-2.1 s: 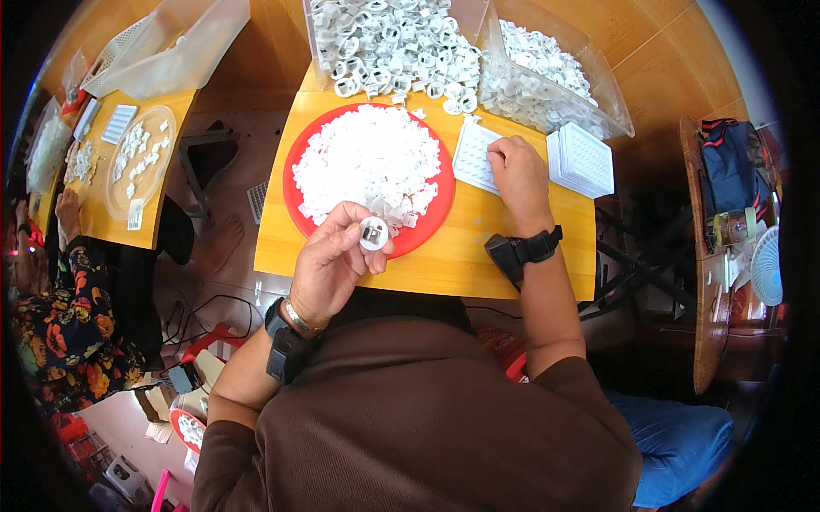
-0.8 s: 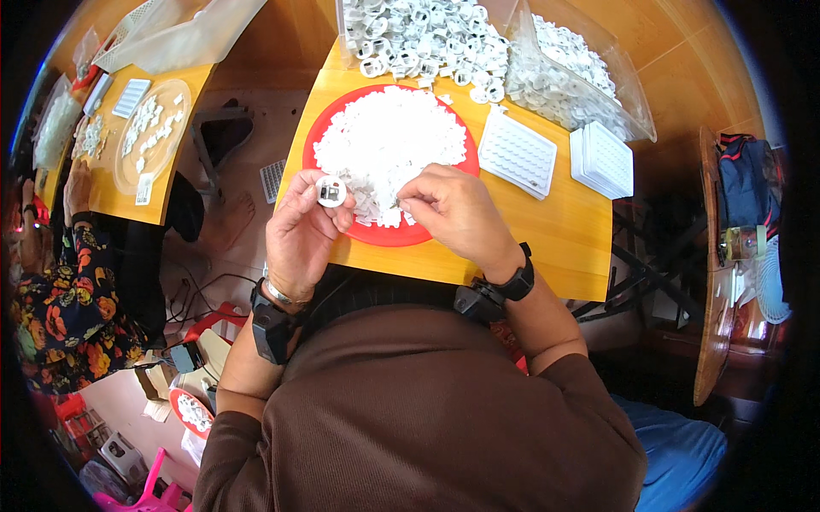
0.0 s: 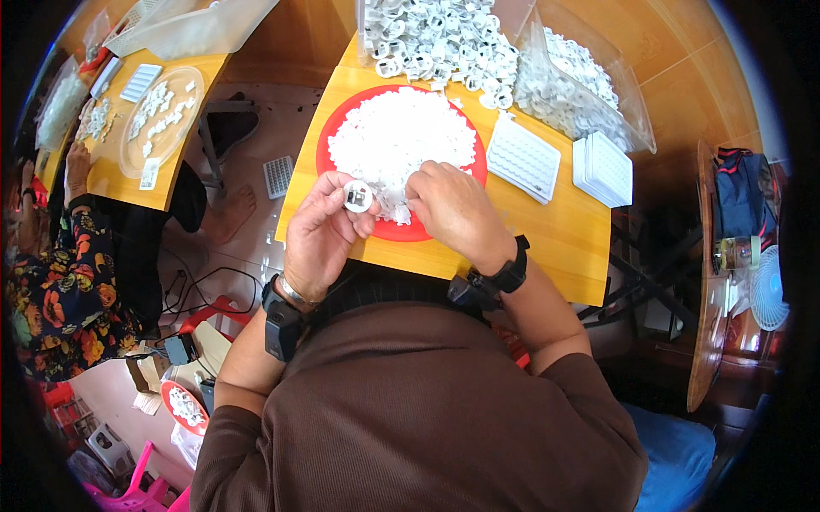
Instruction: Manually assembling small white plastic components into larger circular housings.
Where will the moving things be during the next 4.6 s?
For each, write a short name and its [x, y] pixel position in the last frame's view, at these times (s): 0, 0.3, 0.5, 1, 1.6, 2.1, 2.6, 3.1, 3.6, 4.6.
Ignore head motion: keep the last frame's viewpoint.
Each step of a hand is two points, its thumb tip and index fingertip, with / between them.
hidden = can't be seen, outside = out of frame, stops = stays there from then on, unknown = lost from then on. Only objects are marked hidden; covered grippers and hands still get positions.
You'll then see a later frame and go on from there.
round white plastic housing: [357, 196] [379, 203] [394, 203] [396, 202] [401, 205] [395, 206] [366, 193] [372, 197] [371, 197] [386, 208]
small white plastic insert: hidden hidden hidden hidden hidden hidden [425, 216] [425, 221] [426, 236] [402, 194]
left hand: [336, 189]/[354, 184] [357, 193]/[375, 191] [371, 197]/[388, 191] [381, 202]/[393, 191] [386, 201]/[399, 195] [380, 201]/[393, 196] [346, 186]/[362, 184] [352, 192]/[367, 187] [352, 189]/[367, 186] [368, 200]/[383, 198]
right hand: [417, 203]/[420, 198] [422, 193]/[426, 186] [420, 192]/[426, 182] [413, 207]/[418, 199] [407, 202]/[410, 198] [411, 200]/[407, 200] [442, 216]/[437, 210] [434, 214]/[433, 210] [428, 247]/[431, 233] [411, 198]/[401, 186]

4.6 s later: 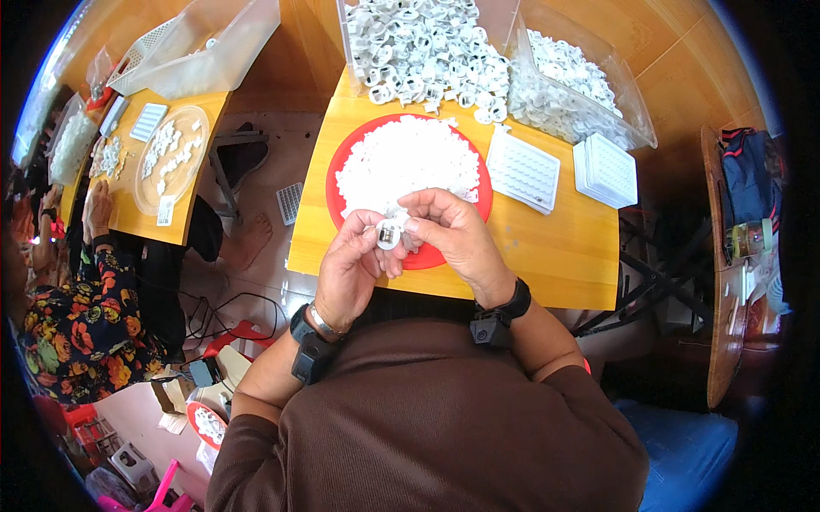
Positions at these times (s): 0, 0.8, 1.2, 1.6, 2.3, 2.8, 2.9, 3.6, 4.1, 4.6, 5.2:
round white plastic housing: [387, 234] [385, 231] [388, 232] [387, 233] [400, 223] [394, 224] stops
small white plastic insert: [402, 219] [405, 223] [392, 225] [391, 231] [402, 221] [397, 222] [396, 223] stops
left hand: [369, 228]/[384, 224] [366, 225]/[382, 221] [367, 225]/[385, 220] [368, 226]/[386, 222] [384, 228]/[397, 217] [390, 234]/[400, 215] [391, 234]/[401, 215] [388, 235]/[397, 215] [385, 235]/[394, 208] [388, 234]/[395, 205] [379, 230]/[389, 216]
right hand: [411, 222]/[401, 211] [413, 222]/[409, 219] [402, 227]/[403, 221] [394, 231]/[398, 226] [407, 224]/[413, 215] [404, 227]/[415, 222] [403, 229]/[413, 223] [403, 232]/[407, 226] [410, 225]/[405, 214] [411, 225]/[410, 220] [397, 231]/[405, 224]

